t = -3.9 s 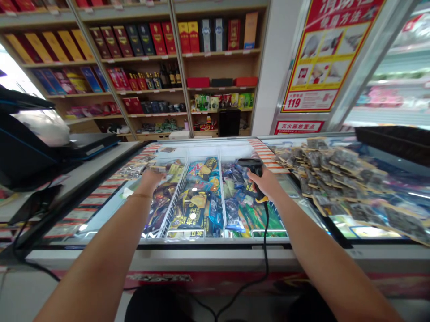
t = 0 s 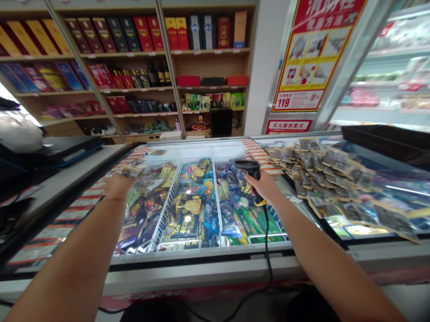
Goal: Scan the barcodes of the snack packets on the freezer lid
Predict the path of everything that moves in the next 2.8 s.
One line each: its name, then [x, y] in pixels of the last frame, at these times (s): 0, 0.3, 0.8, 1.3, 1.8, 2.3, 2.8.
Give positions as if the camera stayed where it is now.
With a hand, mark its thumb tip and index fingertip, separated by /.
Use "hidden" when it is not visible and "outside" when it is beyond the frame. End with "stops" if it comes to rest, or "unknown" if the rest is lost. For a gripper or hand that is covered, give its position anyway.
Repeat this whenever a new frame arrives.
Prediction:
black corded barcode scanner: [252, 170] [250, 171] [249, 173] [247, 174] [247, 175] [289, 159] [350, 162]
small tan-edged snack packet: hidden [174, 157] [214, 160] [213, 160] [214, 161] [237, 151] hidden
right hand: [244, 176]/[250, 177] [244, 178]/[249, 179] [243, 180]/[249, 182] [241, 183]/[246, 183] [241, 185]/[245, 185] [277, 166]/[284, 169] [331, 167]/[340, 170]

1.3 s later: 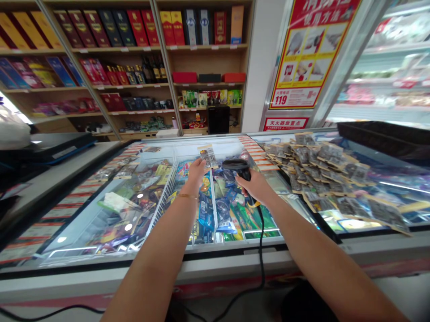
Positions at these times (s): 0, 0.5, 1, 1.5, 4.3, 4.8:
black corded barcode scanner: [241, 169] [241, 171] [283, 153] [344, 156] [242, 169] [242, 168]
small tan-edged snack packet: [208, 157] [208, 157] [233, 147] hidden hidden hidden
left hand: [208, 159]/[208, 161] [208, 158]/[208, 161] [232, 148]/[228, 148] unknown
right hand: [235, 178]/[240, 179] [235, 180]/[239, 181] [272, 161]/[279, 163] [325, 161]/[334, 164] [235, 178]/[240, 179] [236, 179]/[242, 180]

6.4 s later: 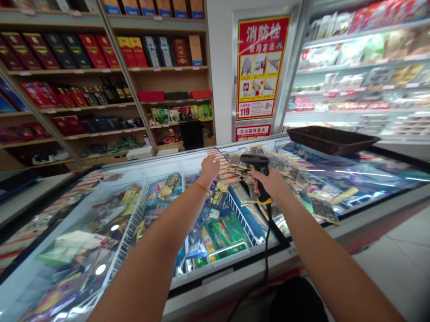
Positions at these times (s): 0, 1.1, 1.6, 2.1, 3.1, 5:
black corded barcode scanner: [259, 165] [213, 185] [215, 188] [205, 189] [205, 189] [280, 166]
small tan-edged snack packet: [112, 177] [112, 177] [115, 175] [127, 186] [167, 178] [238, 154]
small tan-edged snack packet: hidden hidden [86, 200] [92, 214] [102, 212] [102, 212]
left hand: [218, 161]/[218, 159] [89, 186]/[66, 193] [125, 173]/[107, 179] [137, 186]/[125, 188] [169, 177]/[165, 179] [236, 155]/[233, 155]
right hand: [249, 171]/[254, 173] [203, 191]/[212, 193] [205, 195]/[213, 200] [197, 198]/[204, 200] [198, 198]/[204, 198] [269, 171]/[273, 174]

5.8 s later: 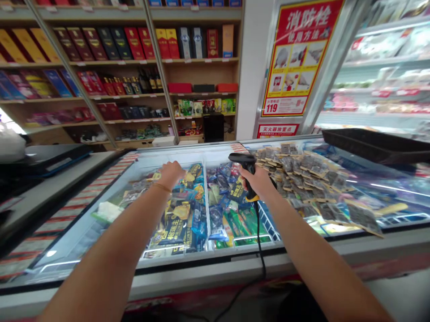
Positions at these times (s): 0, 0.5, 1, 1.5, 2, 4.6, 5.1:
black corded barcode scanner: [247, 165] [233, 176] [233, 179] [229, 182] [236, 174] [239, 177] [233, 182]
small tan-edged snack packet: [155, 177] [156, 178] [199, 168] [200, 169] [198, 169] hidden hidden
small tan-edged snack packet: [136, 188] [136, 188] [136, 188] [136, 188] [136, 188] [207, 164] [207, 168]
right hand: [237, 169]/[243, 173] [225, 182]/[230, 181] [225, 186]/[231, 186] [224, 191]/[228, 192] [229, 182]/[234, 183] [232, 184]/[238, 186] [228, 190]/[234, 193]

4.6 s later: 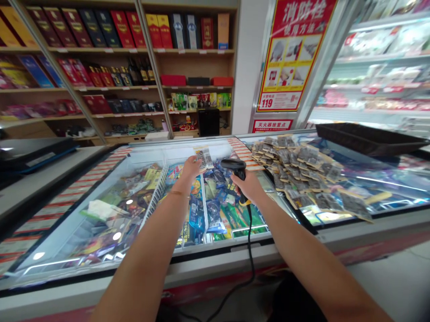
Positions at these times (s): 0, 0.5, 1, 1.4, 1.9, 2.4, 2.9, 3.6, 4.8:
black corded barcode scanner: [237, 169] [231, 173] [232, 173] [232, 172] [283, 152] [343, 150] [329, 149] [227, 173] [191, 168]
small tan-edged snack packet: [204, 158] [203, 162] [203, 162] [205, 162] [243, 137] [275, 133] hidden hidden hidden
left hand: [202, 160]/[202, 157] [203, 165]/[203, 160] [204, 165]/[202, 161] [205, 166]/[204, 162] [239, 141]/[231, 136] [271, 134]/[268, 130] [260, 136]/[259, 135] [201, 178]/[199, 179] [201, 182]/[194, 184]
right hand: [230, 176]/[235, 178] [226, 182]/[232, 184] [226, 181]/[232, 183] [227, 181]/[232, 182] [271, 158]/[277, 162] [326, 155]/[330, 159] [314, 154]/[320, 157] [230, 168]/[226, 180] [247, 146]/[246, 146]

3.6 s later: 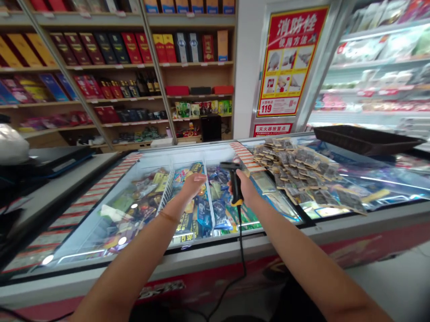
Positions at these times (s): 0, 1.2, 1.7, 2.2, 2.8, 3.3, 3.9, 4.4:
black corded barcode scanner: [232, 173] [201, 168] [200, 171] [194, 164] [189, 178] [189, 178] [193, 181] [189, 178]
left hand: [209, 178]/[207, 179] [210, 180]/[203, 183] [208, 181]/[202, 183] [202, 174]/[196, 177] [193, 189]/[189, 187] [194, 190]/[190, 190] [197, 192]/[192, 193] [192, 186]/[188, 190]
right hand: [235, 168]/[232, 179] [249, 149]/[248, 149] unknown

